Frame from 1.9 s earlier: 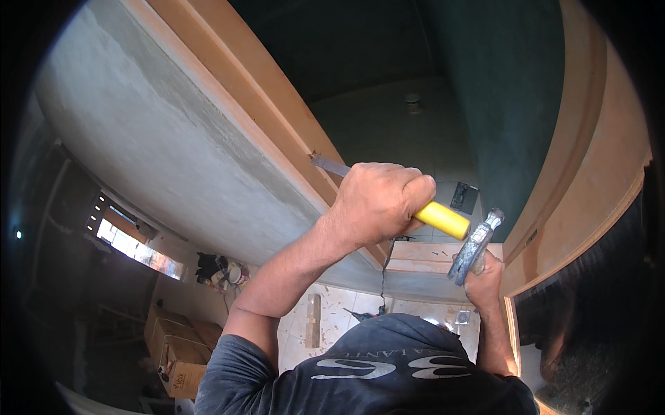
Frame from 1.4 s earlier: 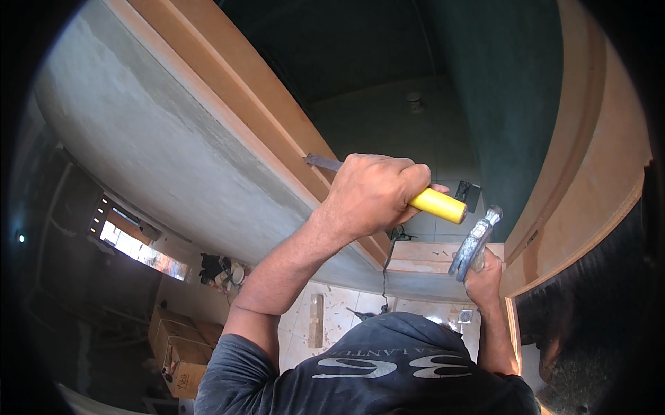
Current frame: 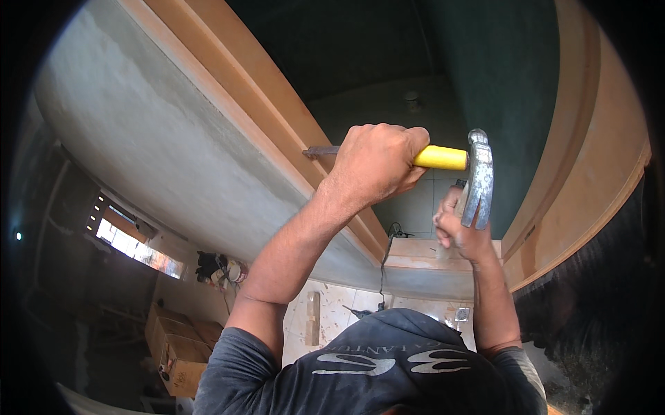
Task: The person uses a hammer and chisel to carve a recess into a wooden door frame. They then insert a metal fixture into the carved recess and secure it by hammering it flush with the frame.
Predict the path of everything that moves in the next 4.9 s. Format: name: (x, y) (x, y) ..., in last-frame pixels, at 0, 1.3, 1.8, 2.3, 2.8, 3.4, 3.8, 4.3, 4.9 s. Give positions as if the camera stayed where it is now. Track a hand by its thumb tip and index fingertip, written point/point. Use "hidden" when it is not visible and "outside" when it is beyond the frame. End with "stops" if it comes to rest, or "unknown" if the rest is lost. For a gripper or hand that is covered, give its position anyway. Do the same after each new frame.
yellow-handled chisel: (400, 155) (393, 227) (421, 193) (414, 190) (404, 169) (403, 163) (403, 151) (390, 268) (342, 331)
claw hammer: (470, 195) (471, 230) (471, 231) (472, 234) (462, 225) (469, 225) (474, 227) (475, 238) (435, 267)
left hand: (421, 166)/(414, 151) (416, 230)/(414, 209) (442, 206)/(446, 187) (441, 195)/(436, 183) (439, 175)/(432, 161) (427, 170)/(416, 159) (423, 159)/(417, 146) (406, 276)/(396, 263) (340, 343)/(333, 342)
right hand: (444, 211)/(449, 214) (454, 247)/(457, 246) (454, 241)/(460, 243) (454, 242)/(457, 241) (450, 239)/(451, 240) (453, 240)/(461, 241) (458, 245)/(462, 244) (459, 249)/(462, 247) (432, 273)/(438, 259)

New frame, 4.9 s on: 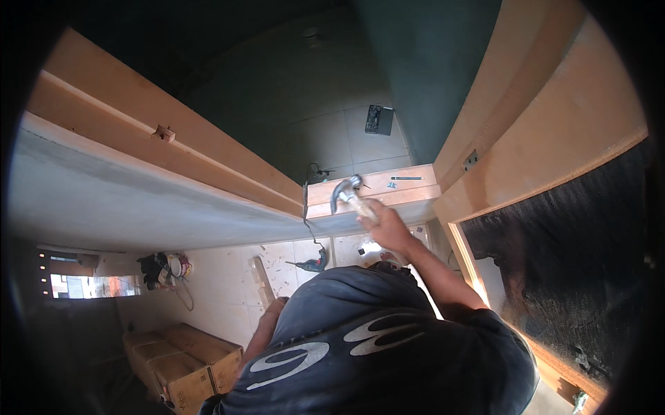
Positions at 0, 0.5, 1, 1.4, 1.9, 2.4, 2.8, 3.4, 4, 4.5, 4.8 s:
yellow-handled chisel: (289, 299) (285, 316) (286, 311) (287, 308) (288, 303) hidden hidden hidden hidden (300, 311) (300, 313)
claw hammer: (364, 210) (341, 206) (337, 206) (342, 226) stops
small metal latch fixture: (391, 185) (391, 185) (391, 185) (391, 184) (371, 182) (201, 137) (165, 133) (164, 132) (162, 136) (163, 135) (166, 132)
left hand: (295, 305)/(289, 306) (293, 319)/(291, 323) (298, 309)/(295, 312) (298, 304)/(295, 307) (298, 308)/(295, 310) (298, 315)/(295, 318) (300, 321)/(298, 324) (302, 321)/(300, 324) (303, 319)/(301, 322) (307, 313)/(305, 316) (309, 315)/(307, 318)
right hand: (362, 216)/(364, 199) (343, 213)/(350, 194) (340, 212)/(350, 192) (393, 188)/(396, 182) (369, 187)/(373, 180) (207, 146)/(203, 131) (176, 136)/(173, 129) (174, 132)/(172, 124) (192, 145)/(177, 134) (202, 136)/(183, 131) (200, 127)/(186, 127)

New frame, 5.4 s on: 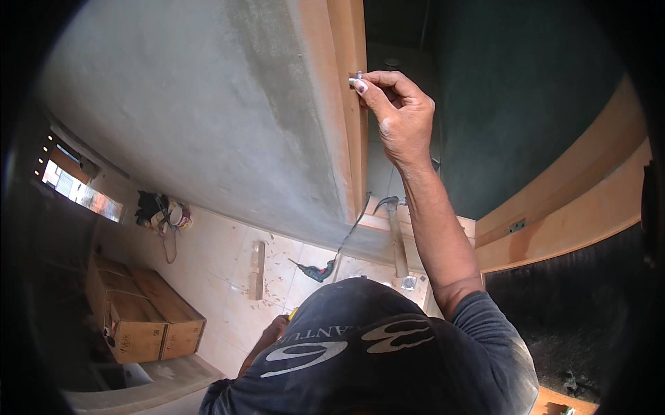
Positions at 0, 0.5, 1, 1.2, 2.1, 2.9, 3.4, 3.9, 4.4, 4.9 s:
yellow-handled chisel: (293, 313) (292, 294) (291, 269) (279, 234) (283, 94) (291, 105) (287, 100) (298, 105) stops
small metal latch fixture: (355, 80) (351, 81) (339, 78) (327, 81) (329, 73) (338, 83) (333, 79) (344, 83) stops
green pencil: (457, 223) (457, 223) (457, 223) (457, 223) hidden (447, 216) (450, 218) (451, 174) (416, 78) (406, 78)
left hand: (301, 320)/(296, 322) (300, 316)/(296, 318) (300, 274)/(294, 274) (298, 228)/(291, 226) (336, 85)/(289, 68) (339, 94)/(295, 83) (344, 93)/(292, 75) (341, 97)/(301, 80) stops
right hand: (360, 85)/(357, 82) (365, 103)/(357, 88) (356, 102)/(342, 87) (348, 101)/(335, 87) (395, 110)/(380, 81) (451, 221)/(452, 215) (451, 228)/(453, 225) (436, 181)/(436, 173) (377, 84)/(372, 80) (372, 81)/(365, 78)

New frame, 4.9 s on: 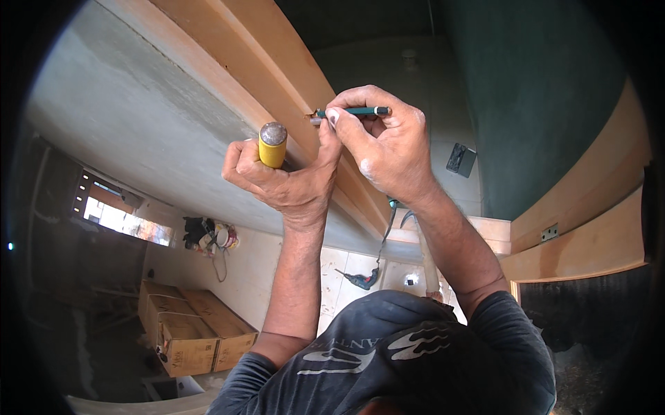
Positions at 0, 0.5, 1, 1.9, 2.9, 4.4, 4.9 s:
yellow-handled chisel: (272, 155) (272, 155) (271, 156) (275, 152) (247, 174) (335, 301) (341, 329)
small metal latch fixture: (317, 117) (316, 118) (315, 120) (315, 116) (319, 116) (480, 231) (480, 231)
green pencil: (359, 111) (357, 114) (351, 112) (332, 164) (388, 134) (491, 219) (488, 220)
left hand: (327, 127)/(266, 135) (327, 130)/(267, 135) (330, 131)/(268, 137) (329, 134)/(270, 140) (280, 152)/(251, 153) (340, 308)/(336, 306) (328, 327)/(327, 327)
right hand: (339, 113)/(332, 111) (338, 118)/(330, 116) (333, 118)/(328, 117) (332, 148)/(330, 145) (339, 125)/(328, 110) (492, 226)/(492, 218) (491, 227)/(491, 220)

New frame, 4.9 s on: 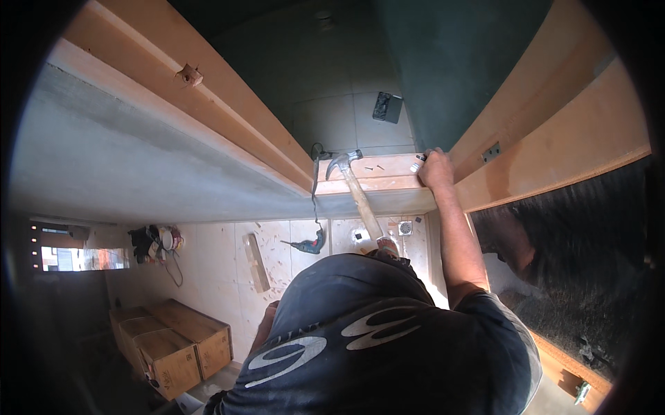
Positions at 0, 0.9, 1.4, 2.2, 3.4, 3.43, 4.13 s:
yellow-handled chisel: (298, 300) (320, 339) (304, 363) (174, 363) (141, 361) stops
wooden-handled chisel: hidden hidden (147, 372) (147, 372) (142, 374) (139, 372) (166, 370)
left hand: (286, 302)/(286, 302) (332, 332)/(325, 339) (312, 359)/(307, 359) (188, 384)/(176, 383) (242, 386)/(240, 387) (235, 386)/(233, 386) (164, 359)/(172, 358)
right hand: (427, 164)/(426, 158) (313, 186)/(308, 183) (287, 287)/(286, 285) (182, 353)/(180, 353) (150, 369)/(150, 369) (148, 370)/(149, 369) (184, 367)/(185, 362)

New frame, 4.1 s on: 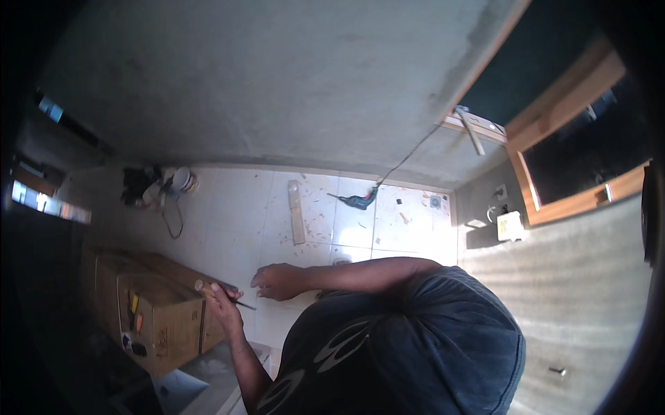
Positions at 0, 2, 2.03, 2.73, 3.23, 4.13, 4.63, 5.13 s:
claw hammer: (470, 131) (501, 123) (501, 122) (497, 117) (498, 116) (497, 116) (498, 116) (525, 98)
wooden-handled chisel: (222, 297) (533, 87) (534, 84) (520, 71) (518, 63) (514, 61) stops
left hand: (209, 285)/(220, 287) (527, 95)/(531, 88) (529, 92)/(532, 85) (520, 81)/(516, 73) (519, 73)/(511, 65) (516, 71)/(506, 63) stops
right hand: (254, 295)/(252, 289) (488, 126)/(487, 130) (487, 125)/(487, 129) (484, 121)/(484, 124) (484, 120)/(484, 123) (484, 120)/(484, 125) (485, 120)/(485, 122) (509, 95)/(512, 100)

